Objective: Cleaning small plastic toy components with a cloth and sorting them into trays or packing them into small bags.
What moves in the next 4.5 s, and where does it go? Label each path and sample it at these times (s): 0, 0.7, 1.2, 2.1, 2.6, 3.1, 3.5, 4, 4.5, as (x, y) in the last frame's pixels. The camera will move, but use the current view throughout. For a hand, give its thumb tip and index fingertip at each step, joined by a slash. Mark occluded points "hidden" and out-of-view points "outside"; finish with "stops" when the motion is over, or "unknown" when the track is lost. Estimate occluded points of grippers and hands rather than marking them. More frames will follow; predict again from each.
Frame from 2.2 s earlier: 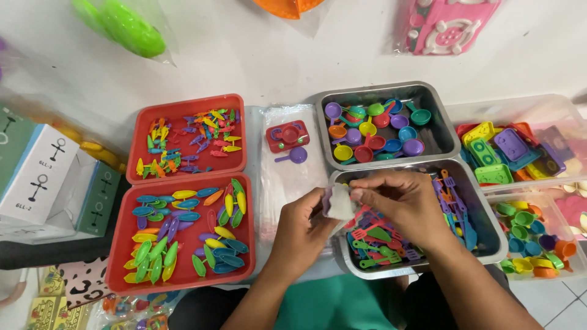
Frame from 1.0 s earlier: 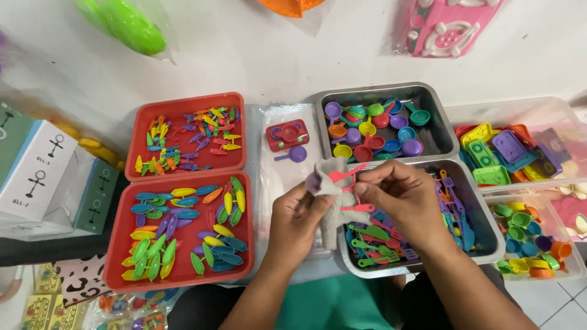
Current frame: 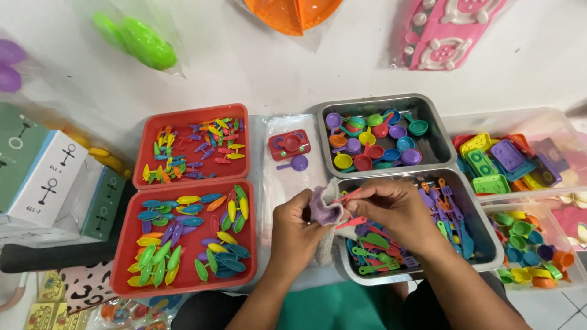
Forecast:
grey and purple cloth: (328, 209) (334, 206) (323, 193) (328, 203) (340, 214) (321, 193) (339, 201) (265, 185) (317, 191)
red toy cutlery set: (351, 208) (352, 206) (363, 171) (356, 190) (370, 213) (365, 200) (351, 193) (355, 167) (286, 197)
left hand: (344, 218)/(335, 212) (340, 205)/(336, 211) (320, 193)/(324, 196) (338, 200)/(345, 192) (351, 210)/(338, 221) (325, 193)/(330, 198) (333, 206)/(341, 195) (267, 196)/(260, 172) (285, 210)/(291, 198)
right hand: (352, 207)/(347, 201) (346, 205)/(347, 201) (377, 173)/(377, 168) (341, 211)/(343, 198) (363, 197)/(359, 186) (374, 186)/(376, 181) (363, 182)/(365, 175) (376, 158)/(378, 155) (336, 207)/(327, 183)

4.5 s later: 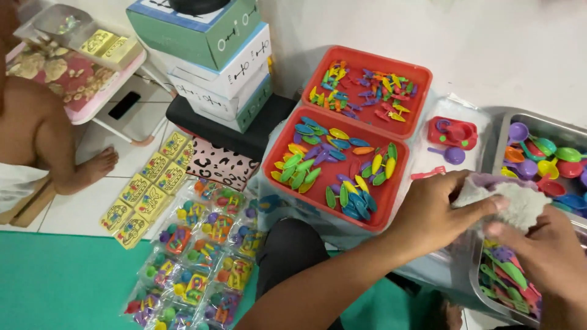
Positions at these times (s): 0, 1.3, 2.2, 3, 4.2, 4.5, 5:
grey and purple cloth: (503, 200) (571, 221) (583, 209) (567, 215) (521, 219) (508, 230) (527, 234)
small yellow toy food pair: (399, 112) (399, 112) (399, 112) (391, 120) (496, 213) (495, 212) hidden
small red toy food pair: hidden (383, 96) (440, 146) hidden (366, 121) stops
left hand: (489, 201)/(482, 192) (387, 108)/(391, 98) (452, 157)/(454, 147) (390, 128)/(394, 119) (520, 230)/(514, 208) (516, 236)/(516, 219) (509, 235)/(524, 226)
right hand: (499, 225)/(494, 196) outside outside outside/(574, 199) (554, 232)/(522, 209) (515, 234)/(512, 212) (537, 236)/(527, 230)

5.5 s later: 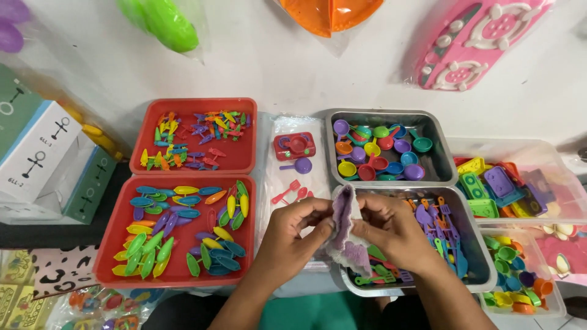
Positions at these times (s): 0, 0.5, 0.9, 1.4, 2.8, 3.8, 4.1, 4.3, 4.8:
grey and purple cloth: (347, 227) (354, 227) (355, 227) (366, 192) (357, 201) (381, 170) (373, 176) (368, 177) (374, 179)
small yellow toy food pair: hidden hidden hidden (330, 196) (350, 188) (307, 195) stops
left hand: (331, 229)/(340, 211) (336, 234)/(338, 222) (334, 232)/(336, 220) (323, 208)/(320, 197) (332, 215)/(324, 184) (239, 225)/(233, 208) (120, 239)/(114, 224) (158, 235)/(136, 219) (105, 241)/(98, 228)
right hand: (350, 227)/(344, 218) (352, 219)/(349, 222) (351, 215)/(348, 217) (372, 188)/(352, 189) (353, 205)/(355, 190) (388, 167)/(382, 155) (379, 172)/(375, 157) (370, 177)/(371, 159) (377, 178)/(379, 160)

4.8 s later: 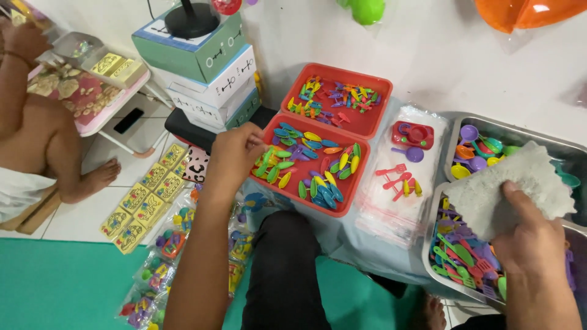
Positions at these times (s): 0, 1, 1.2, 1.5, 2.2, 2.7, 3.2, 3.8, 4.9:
grey and purple cloth: (507, 191) (473, 207) (457, 208) (459, 207) (458, 204) (461, 196) (463, 197) (464, 196) (473, 191)
green toy corn pair: hidden hidden hidden hidden hidden hidden hidden (459, 181) (473, 197)
left hand: (264, 151)/(263, 140) (462, 209)/(472, 200) (445, 210)/(461, 200) (441, 211)/(457, 197) (448, 206)/(457, 198) (448, 202)/(457, 189) (454, 212)/(463, 187) (453, 196)/(451, 176) (472, 212)/(466, 198)
right hand: (514, 190)/(522, 175) (475, 221)/(473, 205) (468, 221)/(470, 220) (459, 220)/(464, 210) (470, 211)/(470, 221) (474, 214)/(463, 196) (481, 207)/(477, 188) (461, 207)/(463, 190) (487, 200)/(479, 205)

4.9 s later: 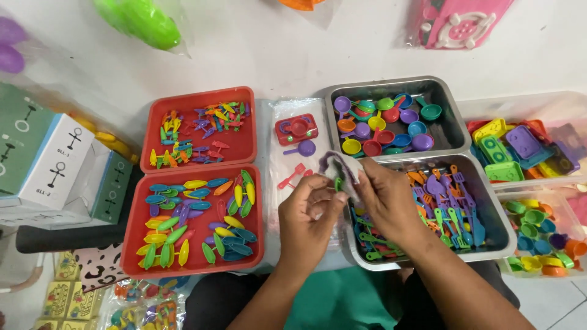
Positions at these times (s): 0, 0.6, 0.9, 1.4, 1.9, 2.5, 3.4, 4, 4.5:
grey and purple cloth: (342, 171) (415, 133) (363, 165) (344, 187) (342, 200) (357, 221) (417, 155) (373, 122) (324, 96)
green toy corn pair: (338, 184) (310, 170) (295, 172) stops
red toy stove: (296, 129) (296, 129) (296, 129) (296, 129) (296, 129) (296, 129) (302, 138) (283, 137) (283, 137)
left hand: (346, 198)/(336, 185) (312, 179)/(309, 165) (354, 186)/(344, 157) (324, 188)/(329, 179) (330, 187)/(319, 193) (350, 209)/(338, 195) (298, 124)/(301, 113) (290, 196)/(293, 166) (279, 202)/(284, 192)
right hand: (356, 175)/(353, 182) (416, 137)/(405, 139) (379, 155)/(362, 160) (341, 209)/(336, 154) (351, 196)/(366, 194) (352, 233)/(343, 213) (438, 147)/(429, 135) (380, 110)/(376, 111) (335, 100)/(356, 72)

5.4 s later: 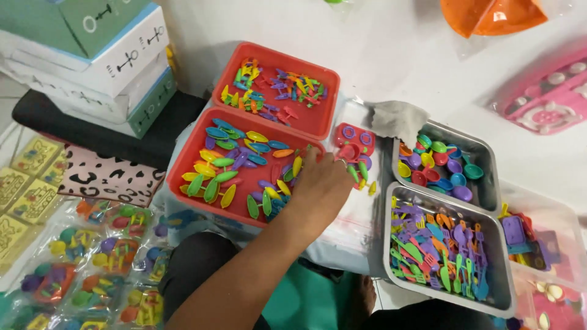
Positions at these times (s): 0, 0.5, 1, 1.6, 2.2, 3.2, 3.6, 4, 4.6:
small clear plastic bag: hidden hidden hidden (352, 211) (362, 197) (375, 167) (349, 155) (352, 209) (370, 204)
left hand: (338, 182)/(344, 183) (331, 178)/(337, 181) (339, 187)/(344, 179) (349, 183)/(358, 176) (344, 187)/(350, 177) (348, 120)/(362, 116) (287, 101)/(303, 99) (319, 117)/(342, 141) (394, 164)/(398, 149)

